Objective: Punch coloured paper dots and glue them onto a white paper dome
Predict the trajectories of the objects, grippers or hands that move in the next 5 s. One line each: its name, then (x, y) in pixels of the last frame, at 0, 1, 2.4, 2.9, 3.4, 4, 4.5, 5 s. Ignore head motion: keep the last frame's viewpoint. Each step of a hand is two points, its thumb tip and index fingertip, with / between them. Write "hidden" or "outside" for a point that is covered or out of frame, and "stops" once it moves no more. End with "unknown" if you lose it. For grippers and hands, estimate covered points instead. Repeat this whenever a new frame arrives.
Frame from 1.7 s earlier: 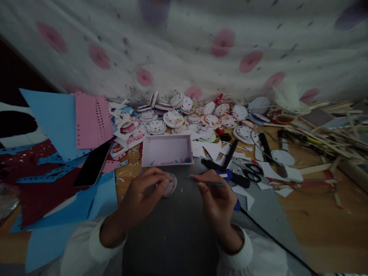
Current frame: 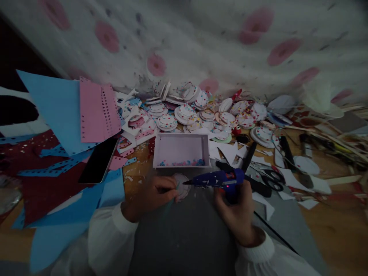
teal tweezers: (171, 198) (171, 199) (208, 210) (213, 212) (211, 211) (208, 213) stops
blue hot glue gun: (223, 181) (222, 178) (249, 186) stops
left hand: (180, 191)/(175, 205) (178, 191)/(173, 203) (199, 194)/(192, 211) (178, 201)/(190, 175) (180, 200)/(187, 177) stops
right hand: (219, 187)/(227, 183) (219, 185)/(229, 176) (210, 220)/(210, 236) (208, 208)/(214, 212) (204, 207)/(210, 210) (204, 210)/(208, 213) (206, 210)/(209, 215) (205, 211)/(207, 216)

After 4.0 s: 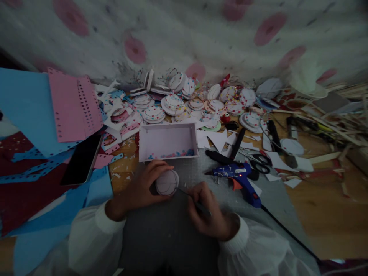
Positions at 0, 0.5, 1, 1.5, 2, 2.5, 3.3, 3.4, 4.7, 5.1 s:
teal tweezers: (195, 203) (196, 204) (195, 205) (213, 196) (202, 160) (189, 157) (206, 177) (201, 178) stops
left hand: (170, 195)/(173, 168) (170, 195)/(174, 169) (170, 195)/(174, 169) (169, 196)/(172, 164) (168, 192)/(168, 158) (168, 191)/(168, 157) (164, 186)/(170, 178) (164, 183)/(171, 180) (166, 184)/(174, 184) (166, 186)/(173, 183)
right hand: (192, 200)/(194, 203) (194, 200)/(196, 204) (193, 201)/(194, 206) (205, 192)/(210, 193) (193, 155)/(189, 156) (183, 153)/(178, 156) (196, 175)/(195, 178) (192, 177)/(191, 180) (194, 177)/(195, 179) (197, 177)/(198, 181)

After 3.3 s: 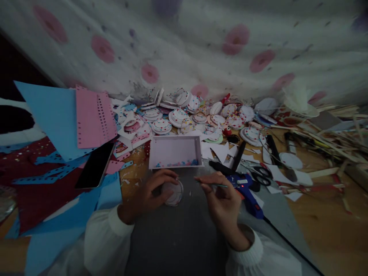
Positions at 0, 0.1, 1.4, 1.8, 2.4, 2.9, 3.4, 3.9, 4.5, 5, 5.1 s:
teal tweezers: (212, 183) (207, 185) (203, 186) (206, 186) (208, 197) (157, 254) (168, 205) stops
blue hot glue gun: (239, 182) (239, 182) (239, 182) (239, 182) (239, 182) (239, 182) (240, 183) (223, 180) (219, 180) stops
left hand: (172, 191)/(178, 185) (173, 189)/(178, 186) (174, 190)/(181, 190) (174, 192)/(181, 189) (176, 203)/(180, 186) (162, 222)/(162, 245) (177, 190)/(169, 207) (177, 191)/(168, 208) stops
right hand: (203, 182)/(202, 184) (199, 183)/(198, 186) (201, 184)/(202, 186) (203, 184)/(205, 187) (216, 203)/(211, 211) (235, 229)/(226, 221) (235, 193)/(247, 195) (215, 183)/(224, 176) (213, 185)/(219, 176) stops

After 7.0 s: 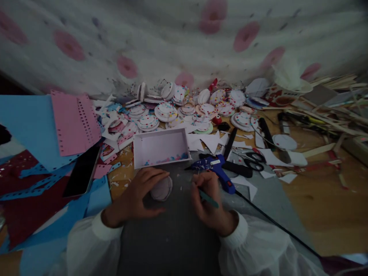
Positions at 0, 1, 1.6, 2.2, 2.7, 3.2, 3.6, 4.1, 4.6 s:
teal tweezers: (205, 195) (187, 201) (187, 203) (188, 203) (196, 166) (184, 160) (201, 171) (202, 172) (187, 178)
white paper dome: (161, 187) (160, 189) (160, 188) (158, 188) (159, 183) (157, 183) (154, 192) (150, 200) (150, 200)
left hand: (163, 204)/(168, 175) (162, 202)/(162, 178) (162, 201)/(162, 178) (161, 202)/(163, 176) (162, 195)/(158, 164) (162, 195)/(159, 166) (162, 209)/(155, 163) (153, 180)/(160, 171) (153, 177)/(159, 168)
right hand: (192, 186)/(196, 186) (181, 196)/(180, 196) (182, 199)/(181, 202) (182, 199)/(181, 201) (185, 161)/(185, 162) (175, 157)/(176, 162) (190, 166)/(190, 168) (189, 168)/(189, 170) (180, 172)/(179, 175)

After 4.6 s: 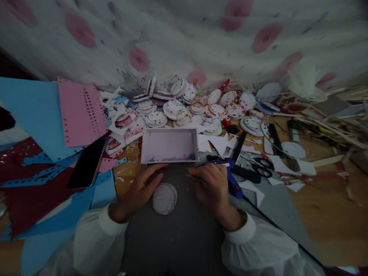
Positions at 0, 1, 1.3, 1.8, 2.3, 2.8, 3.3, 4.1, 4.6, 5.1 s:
teal tweezers: (198, 179) (190, 185) (192, 183) (189, 184) (192, 182) (188, 183) (168, 196) (158, 206) stops
blue hot glue gun: (226, 166) (226, 166) (226, 166) (226, 166) (226, 166) (226, 166) (226, 166) (234, 172) (207, 169) (207, 171)
left hand: (162, 175)/(167, 166) (165, 179)/(170, 179) (165, 178)/(169, 180) (164, 179)/(169, 181) (164, 180)/(169, 181) (167, 184)/(173, 185) (166, 184)/(167, 194) (164, 192)/(163, 205) (167, 192)/(160, 205) (167, 193)/(157, 205)
right hand: (191, 173)/(190, 175) (185, 183)/(183, 185) (186, 182)/(186, 183) (184, 183)/(184, 185) (186, 180)/(187, 182) (190, 185)/(186, 188) (181, 200)/(170, 200) (220, 178)/(234, 174) (207, 177)/(210, 169) (207, 179)/(209, 169)

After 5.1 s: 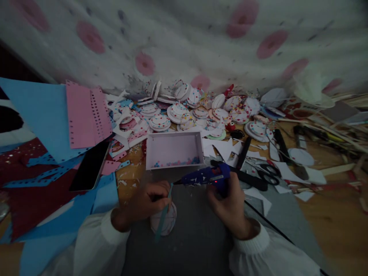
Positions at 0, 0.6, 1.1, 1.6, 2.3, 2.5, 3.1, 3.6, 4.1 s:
teal tweezers: (164, 212) (164, 212) (170, 213) (209, 215) (212, 210) (210, 211) (207, 211) stops
blue hot glue gun: (213, 176) (227, 171) (235, 176) stops
white paper dome: (163, 218) (163, 218) (163, 218) (163, 218) (175, 201) stops
left hand: (171, 199)/(160, 210) (172, 198)/(166, 212) (171, 192)/(174, 207) (183, 207)/(182, 206) (173, 221)/(176, 188) (173, 221)/(177, 190) stops
right hand: (212, 185)/(214, 174) (219, 182)/(231, 174) (207, 212)/(210, 208) (202, 207)/(202, 217) (198, 199)/(202, 199) (196, 201)/(199, 202) stops

